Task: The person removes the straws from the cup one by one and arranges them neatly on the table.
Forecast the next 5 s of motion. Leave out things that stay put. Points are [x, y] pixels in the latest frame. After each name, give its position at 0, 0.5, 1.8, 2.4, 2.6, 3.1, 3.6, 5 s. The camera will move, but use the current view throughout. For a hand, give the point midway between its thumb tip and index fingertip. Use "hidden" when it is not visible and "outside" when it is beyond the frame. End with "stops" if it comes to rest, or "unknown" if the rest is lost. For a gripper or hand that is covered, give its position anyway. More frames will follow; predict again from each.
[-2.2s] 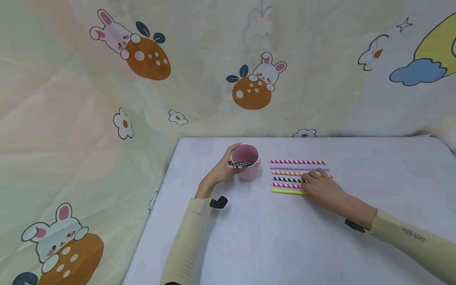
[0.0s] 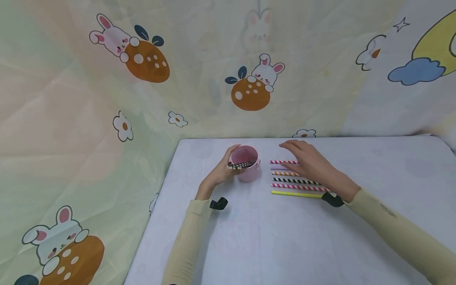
solid black straw: hidden hidden hidden [244, 165] [244, 164] [249, 161] [257, 154] [337, 146]
right hand: [284, 157] [268, 158] [249, 170] [251, 170] [251, 169] [253, 167] [261, 157] [341, 150]

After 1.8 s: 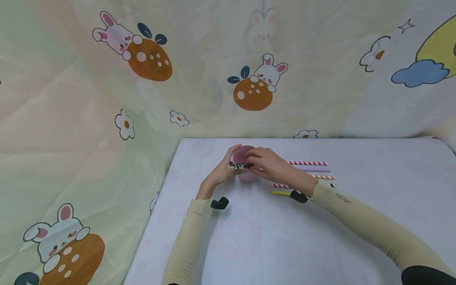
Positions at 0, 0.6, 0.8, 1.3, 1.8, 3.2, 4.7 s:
solid black straw: hidden [245, 165] [245, 164] [251, 161] [259, 154] [339, 147] [354, 164]
right hand: [251, 170] [253, 170] [253, 169] [255, 167] [263, 157] [344, 151] [361, 167]

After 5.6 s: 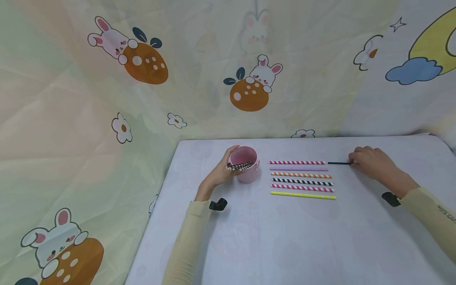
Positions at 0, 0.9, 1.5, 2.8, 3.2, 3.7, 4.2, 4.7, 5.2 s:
right hand: [357, 166] [355, 165] [345, 156] [299, 149] [281, 154] [260, 167] [250, 170] stops

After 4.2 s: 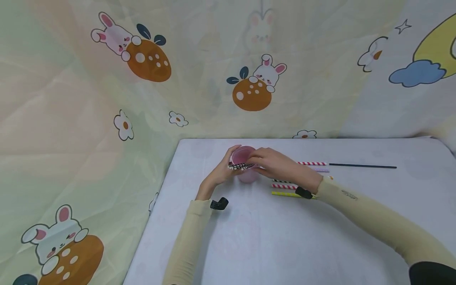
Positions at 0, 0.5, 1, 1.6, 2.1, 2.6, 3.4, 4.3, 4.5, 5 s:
black and white striped straw: hidden hidden [245, 165] [249, 162] [261, 156] [290, 148] [335, 156] [356, 165] [352, 165] [350, 169]
right hand: [252, 170] [251, 171] [250, 170] [254, 166] [266, 160] [289, 153] [337, 162] [363, 171] [361, 171] [358, 171]

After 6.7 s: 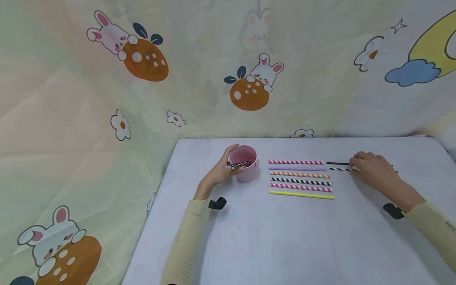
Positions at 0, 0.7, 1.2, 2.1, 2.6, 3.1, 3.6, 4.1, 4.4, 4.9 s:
black and white striped straw: [348, 169] [361, 169] stops
black and white patterned straw: hidden hidden hidden hidden hidden hidden hidden [235, 167] [236, 165] [242, 160]
right hand: [356, 171] [339, 165] [323, 161] [289, 160] [265, 164] [247, 169] [237, 169] [237, 169] [239, 168] [244, 163]

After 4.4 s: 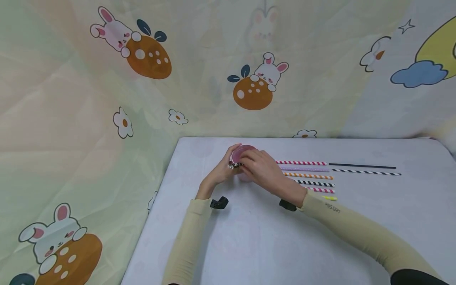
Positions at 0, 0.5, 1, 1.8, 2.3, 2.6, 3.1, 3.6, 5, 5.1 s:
black and white patterned straw: [239, 165] [244, 159] [255, 154] [285, 148] [303, 153] [320, 160] [336, 165] [351, 167] [354, 177] [354, 177]
right hand: [241, 168] [247, 163] [256, 157] [290, 151] [308, 158] [325, 163] [343, 170] [357, 174] [354, 179] [354, 179]

